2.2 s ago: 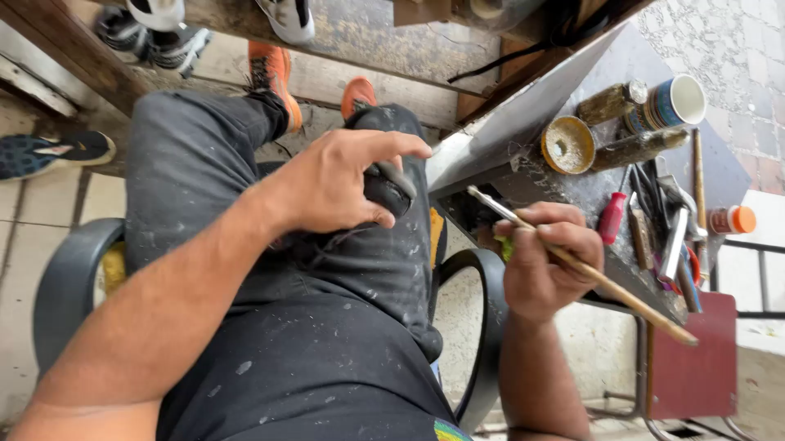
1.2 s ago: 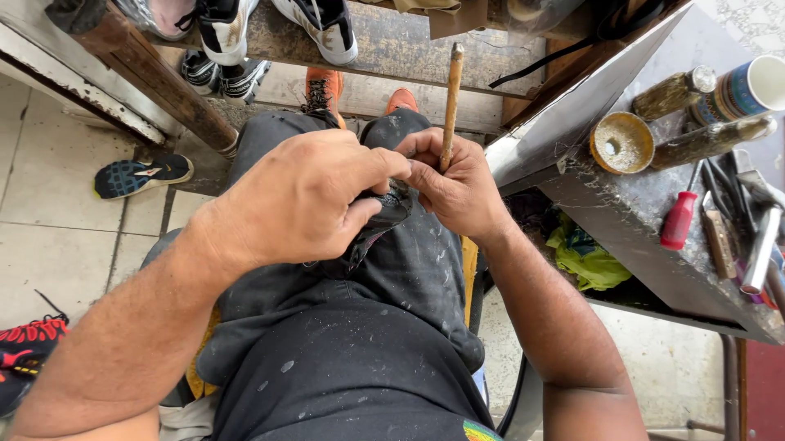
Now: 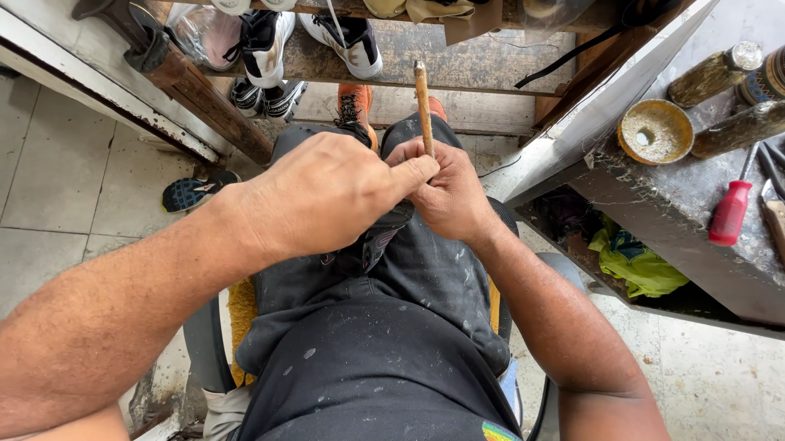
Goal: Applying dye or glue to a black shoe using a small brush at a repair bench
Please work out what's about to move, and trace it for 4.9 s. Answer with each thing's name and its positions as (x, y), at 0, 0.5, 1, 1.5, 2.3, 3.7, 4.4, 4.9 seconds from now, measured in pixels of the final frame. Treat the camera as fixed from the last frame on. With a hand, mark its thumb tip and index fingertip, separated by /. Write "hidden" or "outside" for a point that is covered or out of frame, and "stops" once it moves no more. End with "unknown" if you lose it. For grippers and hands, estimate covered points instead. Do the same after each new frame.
black sneaker with pink accents: (383, 230) (384, 233) (362, 217) (366, 231) (370, 212) (370, 227) (370, 260) (365, 225)
small wooden-handled brush: (426, 132) (421, 136) (437, 137) (434, 138) (465, 124) (456, 128) (448, 122) (438, 145)
left hand: (382, 185)/(428, 166) (378, 185)/(405, 174) (343, 181)/(346, 155) (342, 198)/(364, 191) (324, 135)/(337, 136) (378, 186)/(382, 144) (426, 210)/(424, 210) (380, 118)/(426, 96)
right hand: (398, 170)/(392, 176) (387, 179)/(390, 184) (392, 179)/(394, 177) (384, 177)/(394, 180) (410, 177)/(414, 165) (401, 178)/(408, 171) (400, 172)/(411, 164) (390, 195)/(405, 181)

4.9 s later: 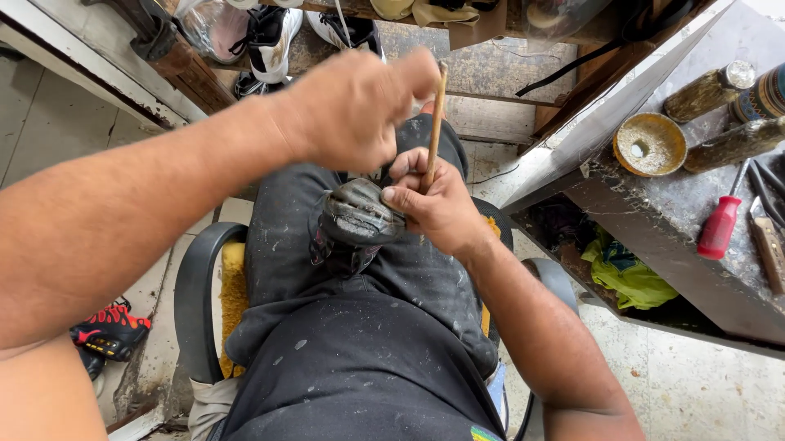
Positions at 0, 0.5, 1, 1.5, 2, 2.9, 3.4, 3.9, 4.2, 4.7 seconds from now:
black sneaker with pink accents: (358, 220) (359, 228) (364, 245) (372, 204) (393, 210) (414, 225) (429, 240) stops
small wooden-handled brush: (433, 145) (440, 131) (441, 128) (464, 126) outside (742, 148) (587, 232) (565, 232) (568, 235) (572, 246)
left hand: (376, 114)/(421, 95) (370, 197)/(394, 178) (375, 203)/(413, 174) (352, 222)/(390, 167) (400, 260)/(424, 167) (421, 272)/(456, 192) (437, 284)/(466, 209) stops
right hand: (384, 192)/(399, 179) (389, 179)/(406, 168) (393, 178)/(408, 165) (411, 168)/(423, 160) outside/(734, 153) (691, 138)/(692, 137) (521, 233)/(533, 226) (499, 230)/(514, 234) (503, 233)/(514, 238) (503, 245)/(509, 253)

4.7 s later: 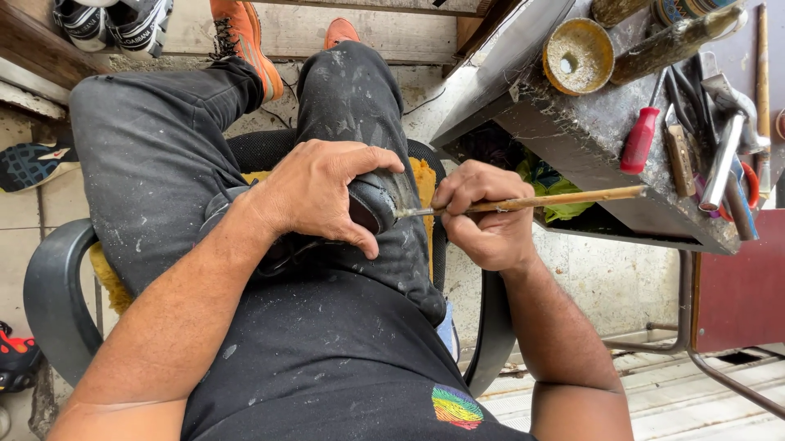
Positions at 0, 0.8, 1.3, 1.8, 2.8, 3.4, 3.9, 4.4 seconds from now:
black sneaker with pink accents: (362, 212) (343, 205) (343, 208) (340, 216) (339, 214) (335, 213) (333, 204) (323, 198)
small wooden-handled brush: (520, 202) (649, 58) (637, 125) (516, 185) (518, 218) (524, 195) (535, 196) (508, 137)
left hand: (376, 258)/(398, 167) (351, 269)/(389, 162) (357, 248)/(389, 164) (357, 256)/(389, 171) (353, 249)/(381, 166) (349, 246)/(377, 164) (353, 231)/(379, 150) (388, 187)/(385, 94)
right hand: (446, 209)/(453, 219) (594, 59)/(596, 59) (561, 121)/(584, 117) (433, 189)/(453, 194) (432, 214)/(443, 227) (432, 209)/(449, 218) (446, 171)/(459, 184) (451, 171)/(444, 167)

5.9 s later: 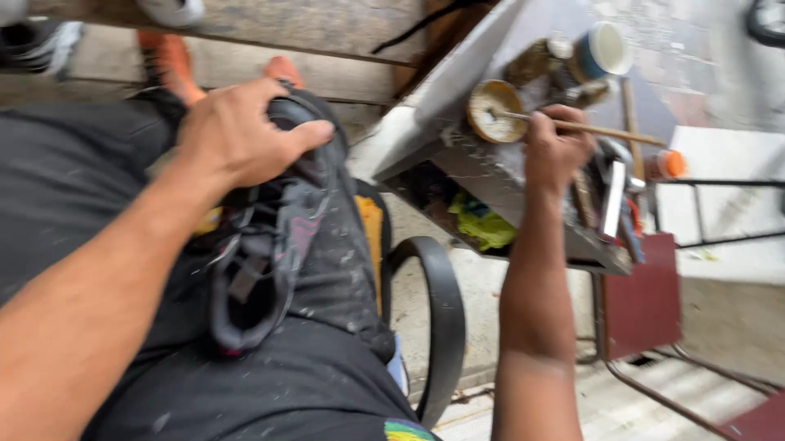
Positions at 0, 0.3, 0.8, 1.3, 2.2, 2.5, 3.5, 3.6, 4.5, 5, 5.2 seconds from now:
black sneaker with pink accents: (272, 220) (266, 233) (264, 241) (260, 240) (261, 243) (260, 241) (264, 243) (263, 243) (260, 249) (266, 251) (268, 251)
small wooden-handled brush: (574, 126) (524, 181) (394, 178) (391, 180) (381, 187) (389, 182) (395, 187) (394, 188) (551, 129) (542, 162) (431, 204)
left hand: (327, 129)/(292, 110) (311, 136)/(282, 114) (296, 146)/(281, 123) (290, 147)/(279, 124) (291, 153)/(279, 118) (294, 154)/(280, 119) (297, 157)/(279, 116) (297, 157)/(276, 118) (298, 198)/(244, 116) (306, 187)/(270, 126) (308, 189)/(270, 112)
right hand: (540, 116)/(543, 116) (462, 159)/(473, 159) (338, 158)/(343, 161) (335, 163)/(339, 172) (326, 163)/(328, 164) (330, 162)/(334, 168) (345, 185)/(347, 196) (342, 185)/(349, 196) (517, 125)/(515, 122) (490, 151)/(497, 151) (373, 199)/(375, 196)

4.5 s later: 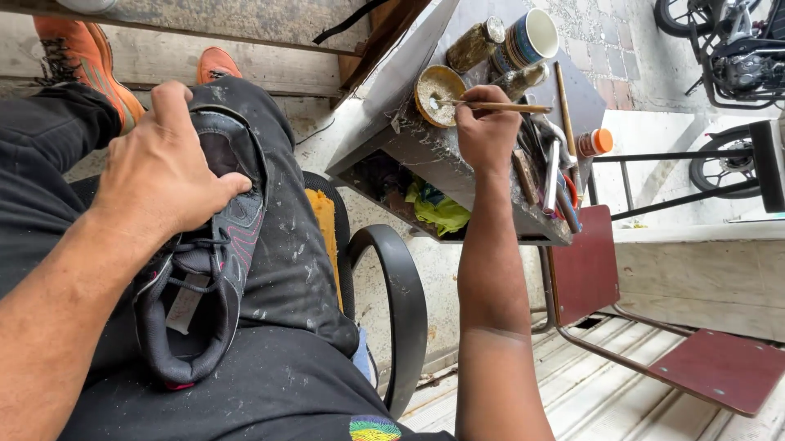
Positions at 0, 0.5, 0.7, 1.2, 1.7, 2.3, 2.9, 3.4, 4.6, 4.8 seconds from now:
black sneaker with pink accents: (211, 243) (218, 245) (221, 245) (218, 242) (218, 241) (226, 248) (210, 238) stops
small wooden-handled brush: (494, 105) (487, 134) (385, 180) (343, 181) (345, 185) (332, 183) (343, 178) (333, 190) (339, 185) (314, 192)
left hand: (248, 186)/(179, 101) (255, 175)/(209, 111) (258, 178)/(208, 96) (257, 178)/(207, 97) (258, 180)/(207, 101) (256, 173)/(213, 99) (251, 183)/(194, 112) (252, 182)/(194, 110) (248, 180)/(185, 102) (250, 182)/(189, 105)
right hand: (463, 104)/(461, 100) (439, 127)/(445, 127) (327, 179)/(329, 176) (287, 175)/(296, 177) (288, 177)/(297, 181) (280, 193)/(287, 197) (284, 177)/(295, 181) (278, 196)/(287, 201) (279, 167)/(288, 173) (262, 178)/(270, 186)

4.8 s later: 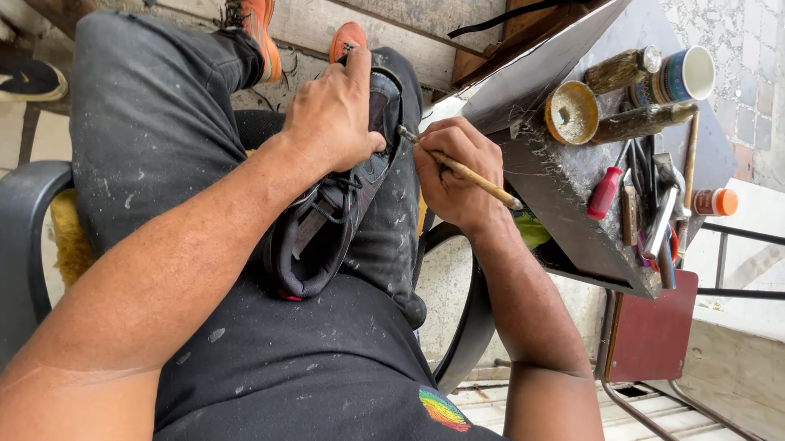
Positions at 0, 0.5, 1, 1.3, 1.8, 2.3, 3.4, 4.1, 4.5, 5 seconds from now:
black sneaker with pink accents: (336, 187) (335, 179) (296, 140) (311, 122) (374, 104) (367, 123) (365, 73) (386, 62) (370, 74) (358, 76)
small wooden-handled brush: (459, 168) (543, 264) (507, 208) (489, 183) (467, 148) (460, 151) (653, 185) (633, 124) (663, 134) (523, 162)
left hand: (384, 146)/(360, 66) (391, 148)/(336, 59) (305, 121)/(270, 65) (315, 94)/(303, 60) (414, 196)/(442, 166) (423, 183)/(433, 170) (421, 187)/(423, 142) (441, 163)/(437, 160) (433, 157)/(427, 166) (422, 163)/(429, 149)
right hand: (417, 143)/(423, 152) (475, 255)/(475, 265) outside (442, 235)/(497, 165) (458, 179)/(414, 195) (467, 164)/(417, 195) (634, 162)/(615, 165) (606, 120)/(606, 117) (623, 122)/(633, 119) (480, 145)/(489, 146)

